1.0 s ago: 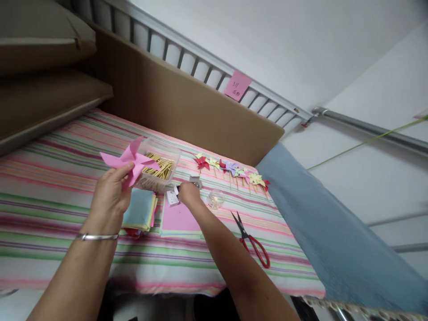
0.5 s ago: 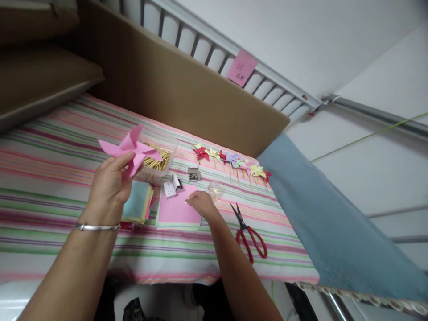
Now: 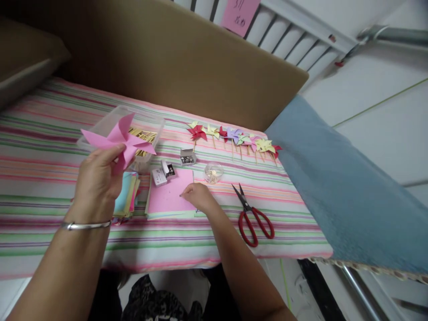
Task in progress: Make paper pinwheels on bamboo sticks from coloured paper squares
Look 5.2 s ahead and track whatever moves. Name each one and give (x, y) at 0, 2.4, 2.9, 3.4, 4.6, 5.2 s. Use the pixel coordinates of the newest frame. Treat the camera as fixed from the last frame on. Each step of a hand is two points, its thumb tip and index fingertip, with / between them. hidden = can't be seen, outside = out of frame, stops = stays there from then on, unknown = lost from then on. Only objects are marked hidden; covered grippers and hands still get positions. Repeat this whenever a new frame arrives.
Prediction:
pink paper pinwheel: (123, 144) hidden (150, 150) hidden (150, 150) (150, 150)
right hand: (184, 196)/(182, 197) (188, 195)/(179, 196) (186, 198)/(181, 197) (188, 197)/(182, 193) (190, 190)/(185, 188) (188, 185)/(187, 184)

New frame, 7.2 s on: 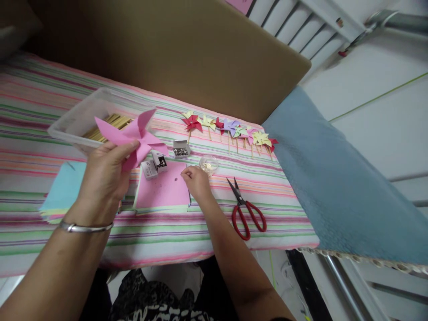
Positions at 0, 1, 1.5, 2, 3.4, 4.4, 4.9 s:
pink paper pinwheel: hidden (169, 164) (172, 162) (176, 166) (177, 168) stops
right hand: (186, 174)/(183, 177) (179, 181)/(181, 185) (194, 168)/(192, 169) (184, 172)/(182, 172) (184, 172)/(182, 172) (186, 171)/(187, 173) (186, 172)/(187, 173)

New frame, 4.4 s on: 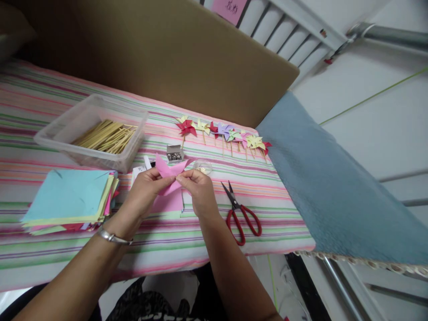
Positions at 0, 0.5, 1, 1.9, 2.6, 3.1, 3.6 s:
pink paper pinwheel: (171, 175) (171, 175) (171, 177) (173, 178) (28, 120) hidden outside
left hand: (178, 177)/(174, 175) (177, 178)/(174, 174) (177, 178)/(174, 175) (179, 179)/(177, 176) (67, 128)/(63, 127) outside outside
right hand: (177, 177)/(179, 178) (177, 177)/(179, 179) (177, 178)/(178, 179) (178, 179)/(183, 173) (182, 172)/(183, 167) (104, 138)/(92, 139) (76, 126)/(75, 129)

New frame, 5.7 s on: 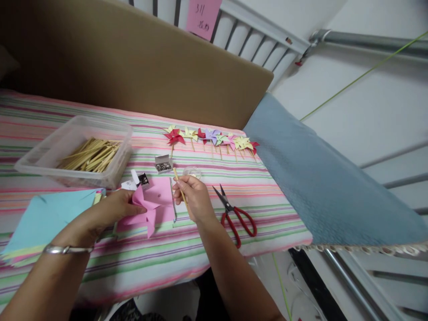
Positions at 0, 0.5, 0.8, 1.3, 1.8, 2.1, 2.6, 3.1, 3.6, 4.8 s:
pink paper pinwheel: hidden (143, 204) (146, 215) stops
bamboo stick: (181, 189) (185, 191) (183, 189) (179, 190) (161, 205) (155, 204) (148, 198) (149, 197) (162, 196) (176, 192)
red-handled scissors: (231, 212) (231, 212) (231, 212) (231, 212) (231, 212) (231, 212) (233, 218) (233, 218) (237, 220) (210, 203)
right hand: (176, 180)/(176, 182) (193, 172)/(193, 174) (191, 172)/(191, 175) (185, 176)/(186, 178) (168, 188)/(171, 189) (172, 184)/(172, 183) (231, 216)/(230, 208) (230, 222)/(236, 212) (235, 225)/(241, 207) (196, 205)/(197, 207)

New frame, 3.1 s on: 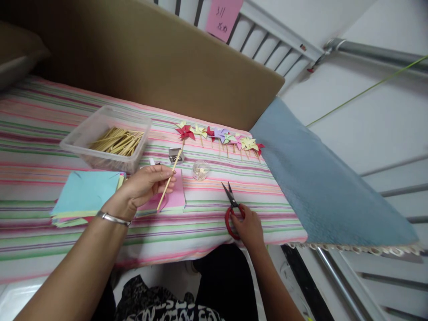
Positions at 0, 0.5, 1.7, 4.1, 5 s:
bamboo stick: (169, 180) (175, 182) (183, 182) (172, 176) (153, 169)
red-handled scissors: (236, 210) (240, 212) (221, 190) (228, 185) (229, 199)
left hand: (174, 175)/(174, 176) (184, 183)/(186, 174) (200, 179)/(198, 172) (191, 173)/(192, 170) (153, 159)/(155, 150)
right hand: (233, 213)/(238, 205) (237, 216)/(244, 201) (207, 192)/(207, 195) (221, 181)/(219, 190) (202, 186)/(202, 188)

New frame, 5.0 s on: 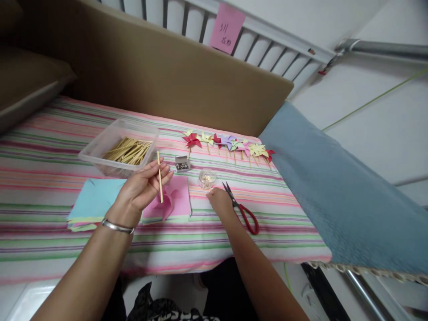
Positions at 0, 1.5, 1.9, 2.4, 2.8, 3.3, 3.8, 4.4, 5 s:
pink paper pinwheel: (164, 202) (164, 202) (165, 194) (178, 186) (181, 184) (169, 182) (171, 181) (179, 180) (181, 180)
bamboo stick: (160, 177) hidden (211, 205) stops
left hand: (160, 168)/(161, 159) (148, 176)/(145, 176) (152, 186)/(151, 187) (168, 182)/(166, 179) (175, 184)/(175, 180) (169, 184)/(166, 186) (170, 184)/(167, 187) (172, 178)/(164, 169) (181, 186)/(180, 186)
right hand: (209, 194)/(209, 196) (196, 201)/(194, 198) (168, 200)/(169, 188) (190, 183)/(189, 174) (192, 180)/(194, 172) (196, 180)/(195, 171) (174, 199)/(171, 189) (180, 189)/(181, 191) (182, 189)/(180, 190)

